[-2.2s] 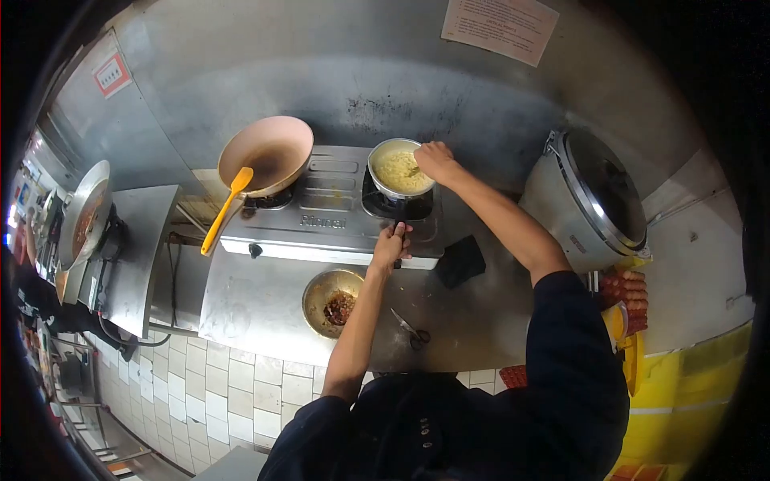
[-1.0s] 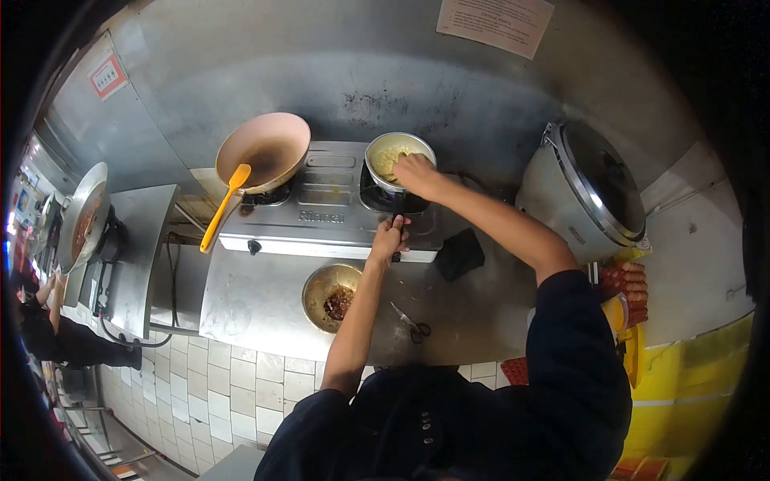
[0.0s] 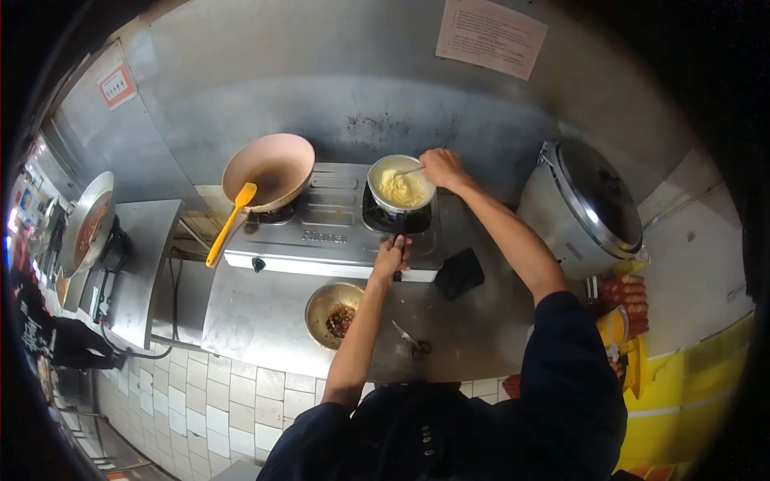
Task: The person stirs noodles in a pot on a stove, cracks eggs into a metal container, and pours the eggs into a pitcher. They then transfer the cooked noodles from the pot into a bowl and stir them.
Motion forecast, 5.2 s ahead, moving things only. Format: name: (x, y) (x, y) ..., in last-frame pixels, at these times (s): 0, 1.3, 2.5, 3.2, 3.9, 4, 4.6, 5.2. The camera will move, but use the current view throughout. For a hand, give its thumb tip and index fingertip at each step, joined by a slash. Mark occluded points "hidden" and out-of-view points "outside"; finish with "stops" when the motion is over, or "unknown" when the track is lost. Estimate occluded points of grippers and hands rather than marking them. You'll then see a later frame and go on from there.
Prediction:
metal saucepan with black handle: (401, 184) (402, 185) (412, 189) (436, 262) (422, 312) (421, 311) (392, 313) (329, 331)
metal tongs: (413, 170) (429, 167) (493, 317) (471, 252) (448, 276) (443, 281) (388, 293) (343, 269)
yellow noodles: (402, 188) (404, 189) (415, 194) (435, 266) (420, 312) (419, 312) (392, 309) (335, 321)
left hand: (402, 235)/(409, 243) (396, 267)/(398, 278) (407, 218)/(405, 232) (417, 304)/(411, 319) (412, 353)/(405, 363) (413, 353)/(405, 363) (391, 352)/(384, 361) (334, 362)/(336, 378)
right hand: (428, 170)/(429, 166) (446, 165)/(445, 163) (497, 341)/(496, 335) (490, 265)/(494, 253) (458, 268)/(478, 266) (452, 271)/(475, 279) (404, 290)/(412, 285) (372, 266)/(382, 262)

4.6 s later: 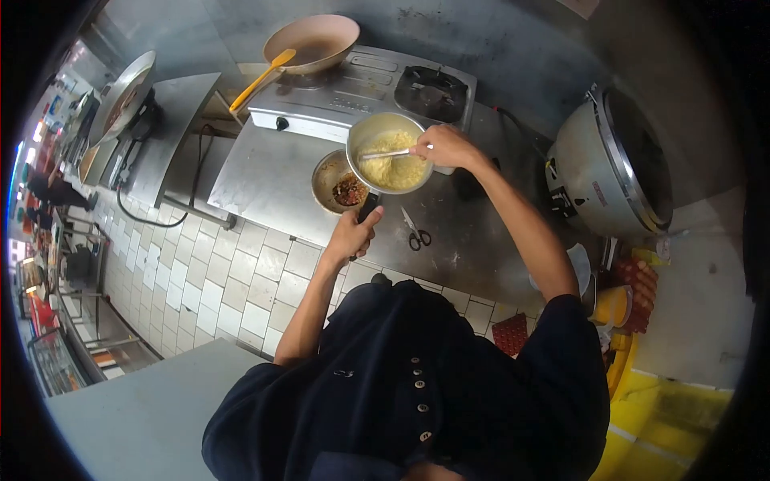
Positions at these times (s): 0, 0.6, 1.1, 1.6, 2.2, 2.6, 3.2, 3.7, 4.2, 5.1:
metal saucepan with black handle: (389, 154) (320, 154) (306, 166) (282, 179) (277, 186) (278, 183) (285, 181) (287, 181) (285, 178) (280, 178)
metal tongs: (396, 153) (351, 102) (337, 115) (352, 113) (355, 166) (353, 143) (315, 137) (318, 183) (316, 166) (326, 132)
yellow noodles: (393, 161) (326, 138) (312, 150) (315, 148) (338, 180) (340, 189) (304, 183) (312, 182) (310, 184) (305, 168)
left hand: (382, 210)/(373, 222) (321, 204)/(319, 225) (313, 217)/(314, 237) (294, 228)/(298, 244) (293, 236)/(296, 251) (295, 234)/(297, 250) (300, 232)/(301, 249) (306, 230)/(304, 250) (304, 227)/(304, 246) (297, 228)/(300, 246)
right hand: (412, 152)/(422, 153) (380, 102)/(392, 106) (363, 114)/(374, 117) (378, 115)/(391, 123) (362, 154)/(364, 143) (369, 134)/(372, 122) (325, 130)/(345, 121) (329, 170)/(344, 160) (337, 155)/(344, 149) (352, 128)/(362, 125)

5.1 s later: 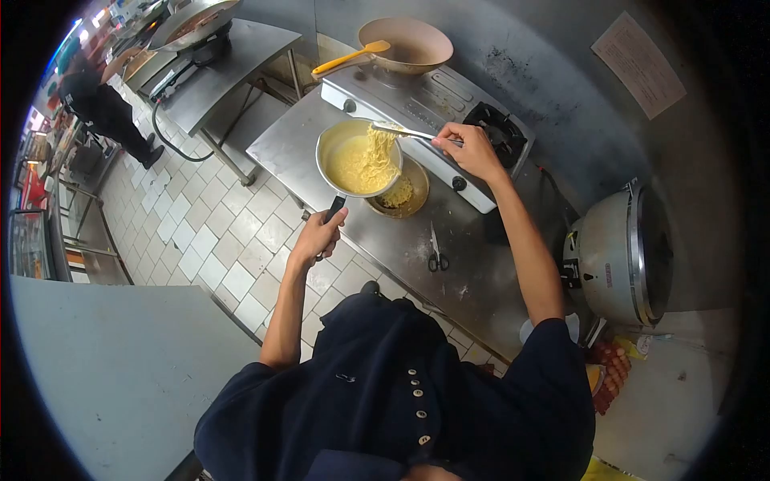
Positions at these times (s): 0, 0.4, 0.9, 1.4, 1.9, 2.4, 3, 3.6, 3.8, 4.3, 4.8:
metal tongs: (410, 133) (430, 128) (426, 157) (390, 136) (383, 169) (387, 150) (414, 134) (437, 137) (427, 155) (391, 133) (385, 169)
yellow noodles: (375, 158) (381, 147) (401, 178) (396, 193) stops
left hand: (346, 210)/(340, 229) (337, 209)/(330, 227) (336, 213)/(328, 229) (343, 212)/(331, 230) (349, 207)/(338, 225) (343, 199)/(334, 217) (345, 197)/(335, 216) (336, 201)/(326, 220) (336, 202)/(327, 220) (342, 203)/(331, 224) (355, 200)/(342, 220)
right hand: (436, 140)/(443, 142) (454, 139)/(459, 142) (441, 145)/(441, 133) (408, 127)/(424, 119) (384, 162)/(407, 164) (410, 152)/(417, 148) (438, 139)/(444, 137) (458, 141)/(464, 136) (442, 150)/(446, 144) (408, 124)/(421, 112) (397, 163)/(408, 157)

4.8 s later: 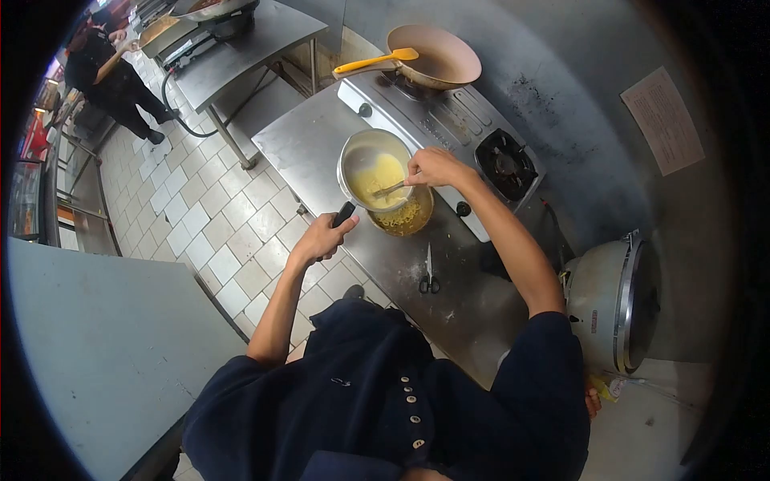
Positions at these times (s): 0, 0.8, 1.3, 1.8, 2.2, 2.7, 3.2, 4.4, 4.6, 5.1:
metal saucepan with black handle: (377, 171) (369, 156) (367, 159) (372, 161) (372, 156) (359, 163) (357, 155) (520, 152) stops
metal tongs: (393, 188) (447, 156) (449, 181) (413, 149) (396, 170) (407, 165) (440, 160) (475, 332) (478, 329) (470, 278)
left hand: (359, 218)/(343, 236) (352, 208)/(338, 225) (352, 211)/(338, 228) (362, 210)/(350, 230) (370, 205)/(358, 228) (358, 206)/(348, 231) (349, 204)/(341, 228) (513, 180)/(507, 188) (518, 184)/(513, 191) (370, 204)/(373, 212)
right hand: (408, 183)/(420, 178) (470, 161)/(478, 158) (470, 183)/(480, 176) (432, 145)/(451, 135) (414, 164)/(428, 155) (426, 156)/(433, 149) (458, 161)/(466, 150) (474, 354)/(475, 356) (478, 350)/(481, 352) (477, 299)/(478, 299)

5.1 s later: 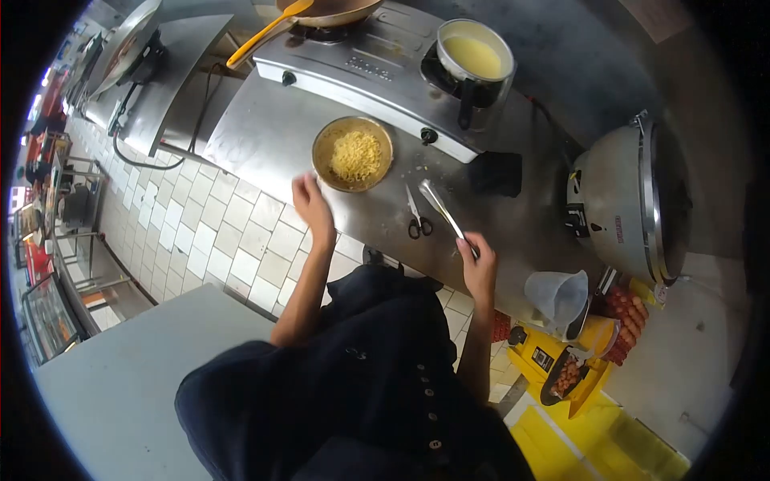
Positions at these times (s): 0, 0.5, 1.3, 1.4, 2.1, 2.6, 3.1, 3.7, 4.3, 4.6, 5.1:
metal tongs: (446, 215) (384, 159) (371, 162) (371, 176) (376, 185) (390, 178) (383, 190) (397, 181) (386, 184) (393, 184) (391, 196)
steel mixing bowl: (353, 154) (353, 154) (361, 165) (362, 166) (363, 174) (364, 174) (366, 179) stops
yellow noodles: (355, 156) (355, 156) (354, 163) (360, 162) (362, 180) (364, 178) (362, 181) (371, 184) (360, 187) (365, 181) (365, 182)
left hand: (309, 175)/(317, 180) (302, 161)/(312, 164) (329, 146)/(324, 157) (328, 150)/(323, 161) (329, 158)/(327, 168) (329, 161)/(327, 171) (329, 169)/(328, 175) (324, 172)/(325, 176) (328, 171)/(329, 179) (327, 168)/(327, 179) (329, 174)/(330, 183)
right hand: (461, 239)/(465, 237) (401, 166)/(408, 162) (385, 171)/(392, 177) (387, 171)/(395, 177) (394, 183)/(399, 186) (404, 183)/(408, 185) (395, 193)/(399, 197) (406, 187)/(410, 186) (399, 193)/(400, 194) (402, 188)/(404, 187) (399, 199)/(402, 199)

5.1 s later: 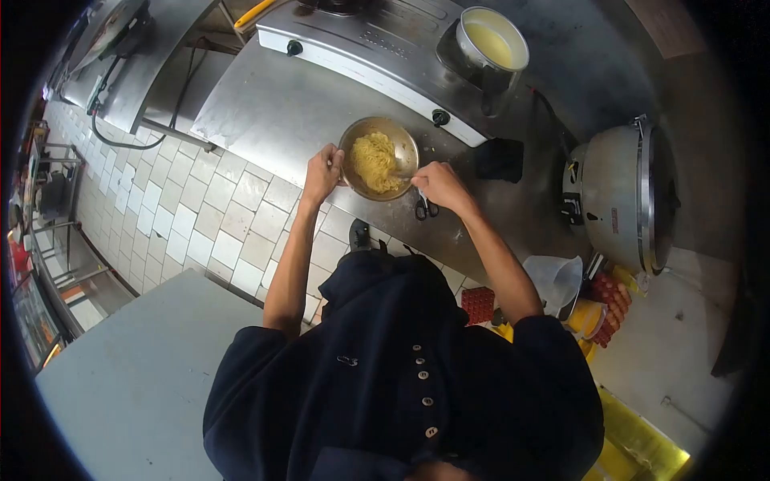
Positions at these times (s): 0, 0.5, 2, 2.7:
metal tongs: (405, 177) (397, 177) (424, 161) (407, 195)
steel mixing bowl: (378, 159) (377, 162) (392, 172) (391, 169)
yellow noodles: (375, 161) (373, 175) (396, 177) (389, 171)
left hand: (342, 151)/(341, 161) (338, 158)/(337, 167) (353, 167)/(350, 178) (355, 163)/(354, 174)
right hand: (415, 180)/(417, 180) (413, 178)/(416, 179) (435, 172)/(434, 176) (415, 199)/(416, 201)

